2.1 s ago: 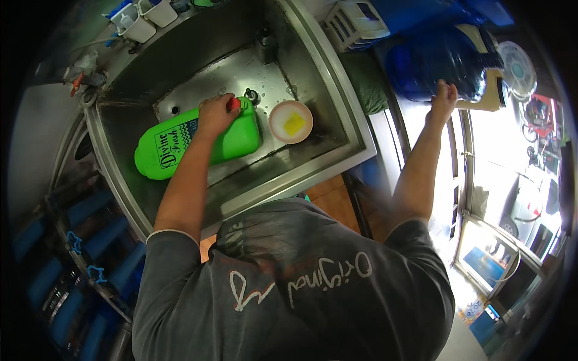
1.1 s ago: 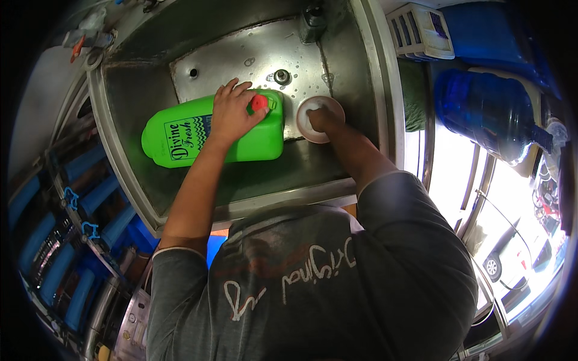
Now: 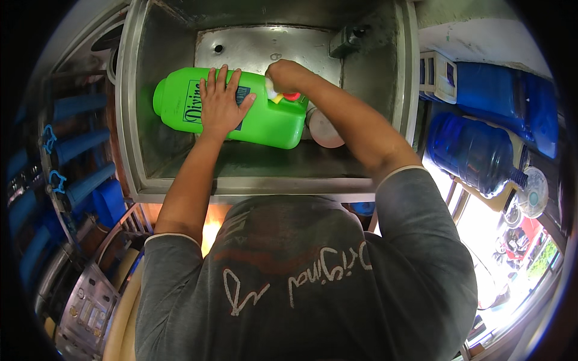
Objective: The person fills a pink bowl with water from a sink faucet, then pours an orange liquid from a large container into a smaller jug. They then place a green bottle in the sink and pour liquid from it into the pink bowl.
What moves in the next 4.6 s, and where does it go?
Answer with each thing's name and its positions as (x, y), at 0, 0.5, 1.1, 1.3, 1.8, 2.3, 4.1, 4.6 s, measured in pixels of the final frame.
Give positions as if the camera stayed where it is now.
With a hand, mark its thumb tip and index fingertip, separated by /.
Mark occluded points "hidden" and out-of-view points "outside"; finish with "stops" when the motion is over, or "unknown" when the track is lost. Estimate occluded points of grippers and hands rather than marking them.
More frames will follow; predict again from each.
yellow and green sponge: (275, 91) (276, 99) (318, 92) (307, 83) (341, 108) hidden (273, 66) (312, 101)
right hand: (279, 89)/(271, 84) (281, 100)/(274, 88) (320, 97)/(321, 92) (305, 89)/(304, 86) (337, 109)/(345, 105) (315, 130)/(317, 125) (275, 77)/(277, 75) (312, 107)/(306, 103)

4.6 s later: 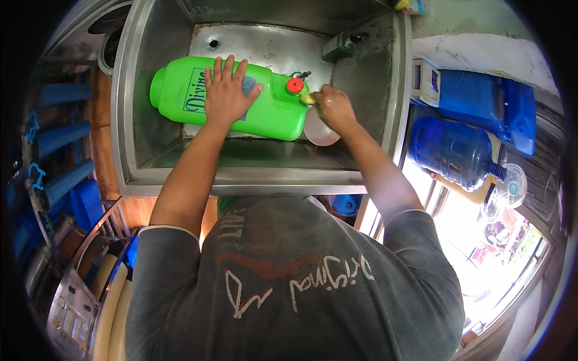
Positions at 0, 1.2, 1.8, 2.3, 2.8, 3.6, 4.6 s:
yellow and green sponge: (310, 98) (299, 85) (291, 81) (306, 86) (310, 82) (272, 67) (331, 125)
left hand: (258, 86)/(243, 62) (250, 84)/(237, 60) (247, 86)/(234, 62) (254, 88)/(237, 63) (257, 88)/(240, 63) (188, 99)/(159, 79) (189, 104)/(165, 75)
right hand: (311, 103)/(305, 99) (295, 103)/(299, 87) (292, 88)/(297, 79) (300, 84)/(302, 85) (302, 82)/(305, 77) (276, 71)/(281, 65) (330, 123)/(330, 119)

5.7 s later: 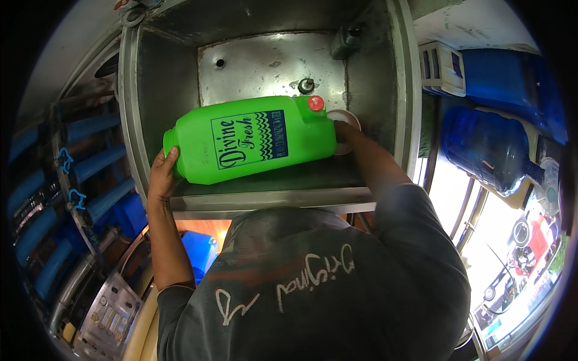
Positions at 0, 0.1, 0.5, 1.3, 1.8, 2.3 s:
green plastic water jug with red cap: (251, 138) (251, 139) (247, 124) stops
yellow and green sponge: hidden hidden (240, 101) (197, 111) (200, 103) hidden
left hand: (174, 146)/(182, 138) (174, 145)/(183, 138) (168, 117)/(183, 114) (165, 89)/(191, 92) (175, 105)/(191, 102) (170, 102)/(185, 102)
right hand: (320, 129)/(322, 130) (321, 119)/(323, 122) (238, 120)/(239, 97) (215, 123)/(212, 103) (220, 104)/(214, 92) (325, 99)/(327, 98)

